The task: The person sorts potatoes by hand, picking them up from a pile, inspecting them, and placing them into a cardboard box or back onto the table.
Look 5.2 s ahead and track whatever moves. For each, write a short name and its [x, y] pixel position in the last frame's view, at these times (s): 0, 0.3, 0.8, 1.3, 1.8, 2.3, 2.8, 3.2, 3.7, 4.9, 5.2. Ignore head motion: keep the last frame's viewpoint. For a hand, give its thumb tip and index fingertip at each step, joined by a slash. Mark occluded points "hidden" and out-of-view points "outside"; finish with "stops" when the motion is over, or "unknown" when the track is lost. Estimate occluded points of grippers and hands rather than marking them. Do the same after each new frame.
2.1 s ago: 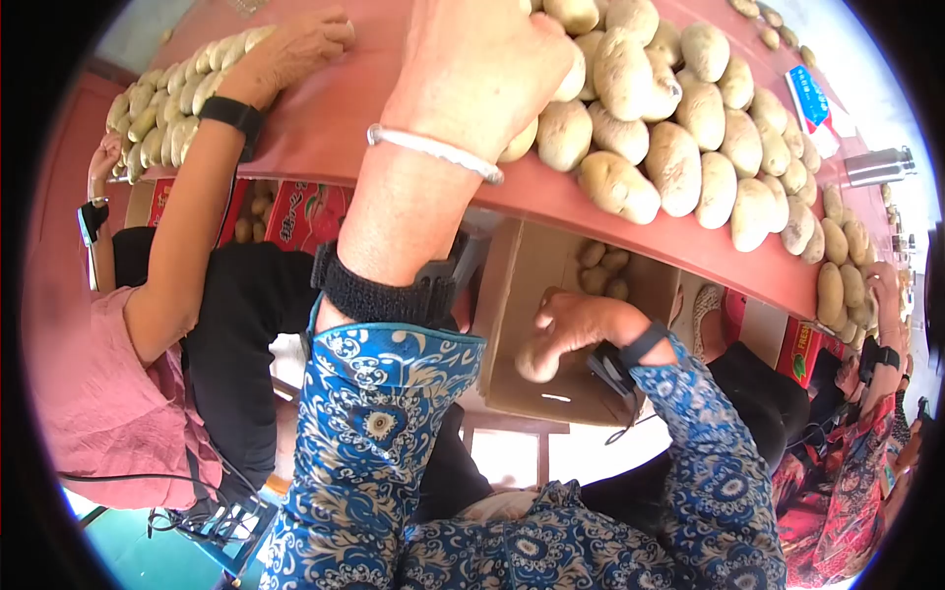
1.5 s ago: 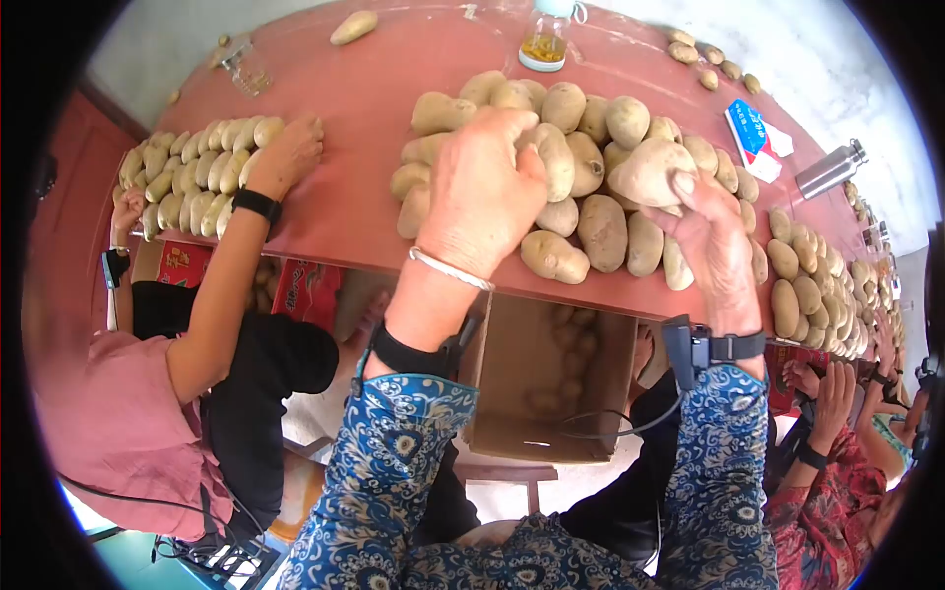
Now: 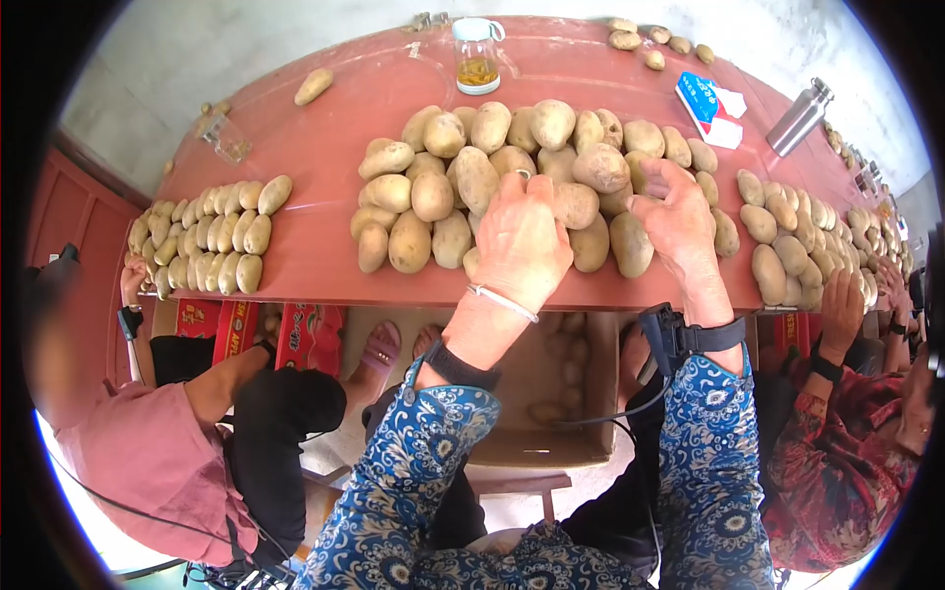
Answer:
smooth beige potato: hidden hidden hidden hidden hidden hidden hidden hidden [594, 366] [669, 155] [627, 127]
left hand: [554, 223]/[543, 181] [548, 219]/[542, 196] [572, 247]/[578, 228] [546, 396]/[549, 395] [563, 406]/[571, 394] [557, 403]/[557, 390] [561, 417]/[557, 391] [530, 414]/[531, 398] [587, 412]/[614, 343] [500, 173]/[510, 164] [501, 186]/[499, 162]
right hand: [634, 194]/[643, 162] [627, 191]/[631, 165] [668, 182]/[664, 168] [694, 233]/[684, 223] [675, 264]/[664, 253] [654, 266]/[645, 255] [650, 263]/[642, 250] [659, 236]/[654, 224] [697, 214]/[688, 204] [667, 164]/[688, 144] [655, 162]/[654, 126]

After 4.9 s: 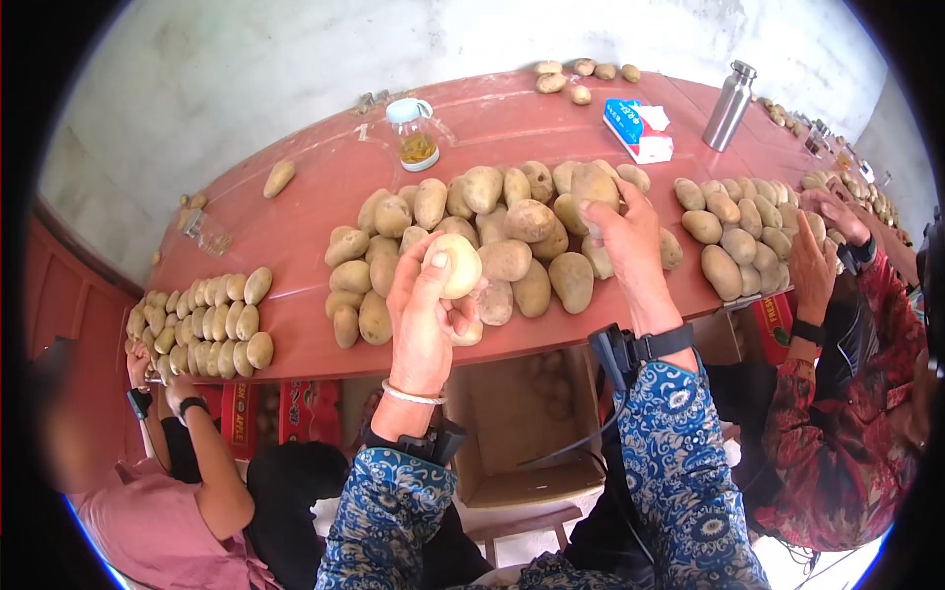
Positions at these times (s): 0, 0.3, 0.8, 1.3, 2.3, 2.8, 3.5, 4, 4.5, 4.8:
smooth beige potato: [594, 189] [552, 174] [546, 188] stops
small pale yellow potato: [452, 265] [451, 267] [467, 263] [543, 251] [604, 236] [575, 231] stops
left hand: [435, 249]/[447, 237] [439, 258]/[440, 237] [470, 270]/[457, 230] [529, 307]/[494, 227] [485, 293]/[467, 240] [482, 296]/[471, 247] [421, 297]/[410, 249] [424, 305]/[409, 261] [430, 307]/[423, 284] [450, 304]/[447, 287]
right hand: [584, 201]/[606, 175] [577, 201]/[569, 169] [570, 188]/[566, 180] [548, 266]/[555, 226] [588, 244]/[601, 223] [569, 276]/[561, 285] [543, 403]/[550, 387] [546, 393]/[544, 378] [531, 395]/[538, 380] [526, 414]/[531, 396]

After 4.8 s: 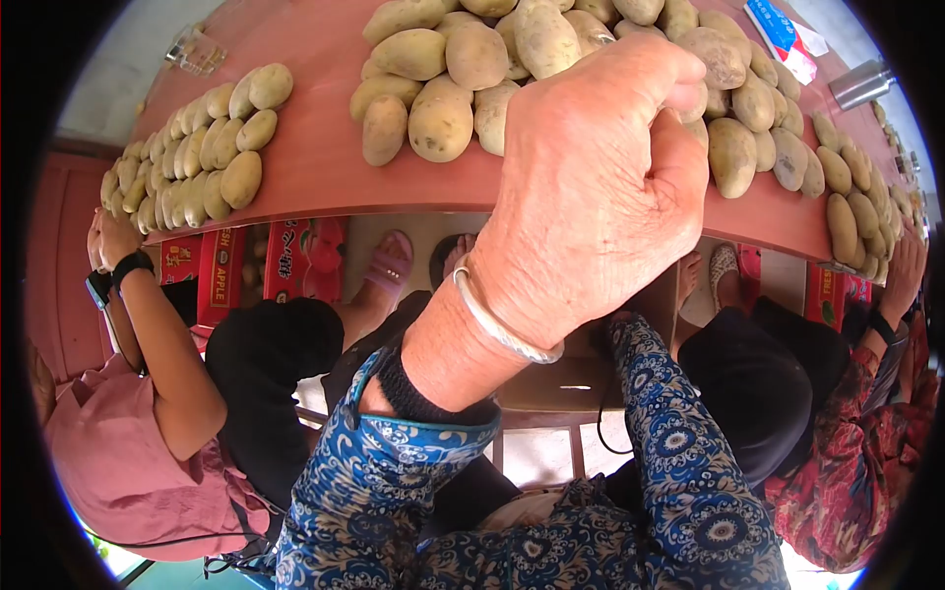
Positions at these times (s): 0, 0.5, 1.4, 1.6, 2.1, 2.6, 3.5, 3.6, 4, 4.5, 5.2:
small brownish potato: hidden [591, 319] [825, 154] [821, 143] [772, 65] stops
large tan potato: hidden [539, 303] [655, 89] [662, 96] [695, 116] [734, 120] [789, 108] stops
left hand: [672, 110]/[693, 76] [675, 80]/[693, 40] [739, 60]/[693, 71] [746, 73]/[700, 78] [779, 112]/[720, 96] [829, 133]/[737, 89] [805, 105]/[743, 74] [803, 104]/[738, 66] [784, 91]/[718, 62] [812, 99]/[731, 67] [784, 85]/[743, 85]
right hand: [574, 294]/[581, 273] [555, 333]/[533, 288] [855, 123]/[825, 111] [848, 127]/[824, 113] [784, 83]/[792, 63] [780, 197]/[786, 89] [815, 119]/[832, 105] [834, 125]/[826, 110] [695, 315]/[674, 279] [606, 304]/[611, 286] [584, 252]/[597, 244]

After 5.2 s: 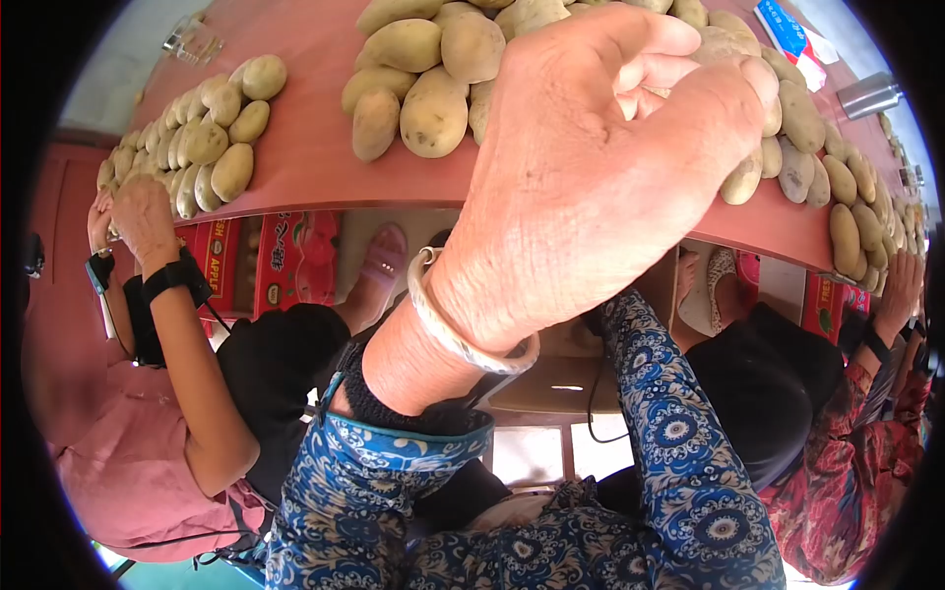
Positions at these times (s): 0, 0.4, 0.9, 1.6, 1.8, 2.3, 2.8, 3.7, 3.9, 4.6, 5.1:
oblong beige potato: hidden hidden hidden [561, 329] [672, 326] [760, 109] [677, 5] [629, 11] stops
pale oval potato: hidden hidden hidden hidden hidden [672, 184] [463, 24] [596, 50] [593, 59] [596, 70] [607, 69]
left hand: [798, 100]/[753, 94] [795, 119]/[757, 121] [775, 113]/[743, 134] [733, 83]/[704, 108] [735, 147]/[679, 193] [729, 124]/[724, 185] outside [651, 76]/[594, 3] [625, 80]/[587, 5] [626, 77]/[605, 25] [626, 77]/[632, 22]
right hand: [582, 247]/[596, 240] [572, 260]/[583, 249] [572, 269]/[582, 268] [556, 373]/[559, 337] [715, 408]/[670, 336] [814, 113]/[782, 81] [718, 37]/outside [775, 73]/[772, 50] [785, 80]/[784, 52] [732, 313]/[707, 297] [608, 307]/[612, 284]

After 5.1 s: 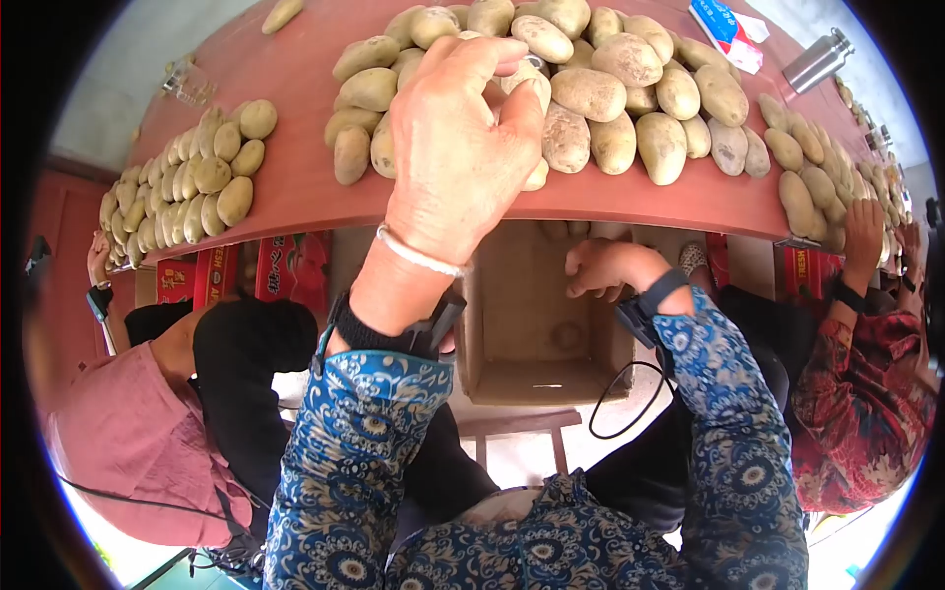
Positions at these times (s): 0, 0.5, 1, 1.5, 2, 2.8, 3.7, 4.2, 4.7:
yellowish potato: hidden hidden hidden [560, 305] [666, 142] [778, 110] [734, 78] hidden hidden
smooth yellow oval potato: hidden hidden hidden hidden [621, 135] [646, 173] [636, 170] [653, 137] [766, 93]
left hand: [519, 89]/[518, 49] [497, 108]/[499, 66] [560, 118]/[572, 77] [631, 155]/[617, 128] [668, 140]/[635, 110] [665, 111]/[665, 115] [659, 122]/[653, 116] [618, 51]/[655, 87] [666, 58]/[671, 78]
right hand: [569, 298]/[574, 279] [557, 244]/[563, 230] [558, 283]/[559, 272] [598, 329]/[558, 288] [648, 191]/[630, 123] [789, 103]/[792, 108] [741, 71]/[742, 74] [782, 20]/[757, 21] [772, 105]/[767, 80]

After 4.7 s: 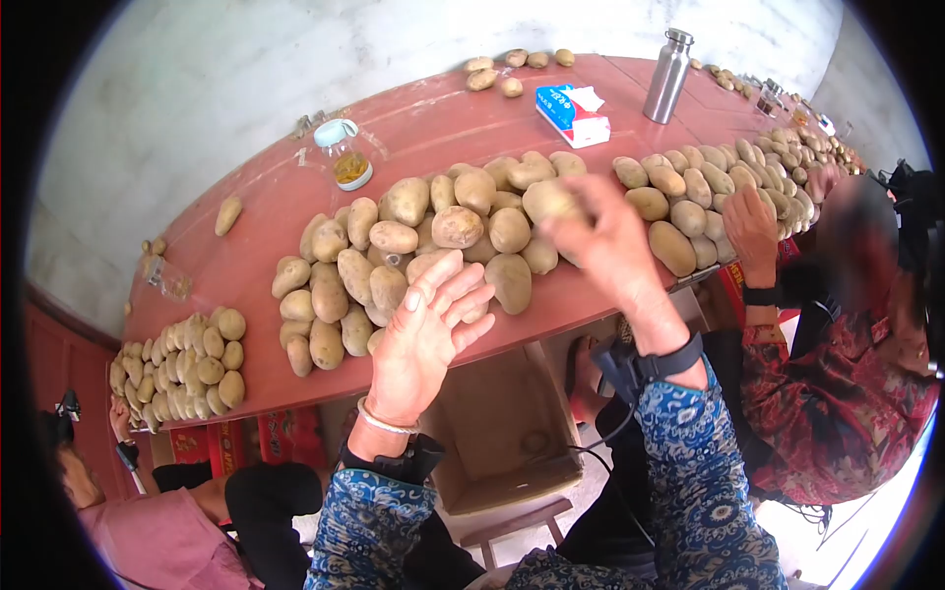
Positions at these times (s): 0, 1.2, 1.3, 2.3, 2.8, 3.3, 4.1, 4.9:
smooth yellow oval potato: [552, 205] [590, 203] [590, 203] [587, 203] [586, 203] [594, 192] [581, 205] [581, 205]
left hand: [407, 285]/[459, 255] [399, 289]/[450, 268] [400, 289]/[451, 267] [397, 291]/[449, 273] [399, 292]/[452, 276] [408, 292]/[459, 277] [406, 295]/[456, 280] [405, 296]/[450, 282]
right hand: [550, 220]/[559, 185] [591, 205]/[606, 193] [588, 206]/[604, 194] [537, 213]/[560, 190] [591, 200]/[605, 191] [595, 185]/[605, 185] [617, 186]/[609, 197] [527, 337]/[511, 333]

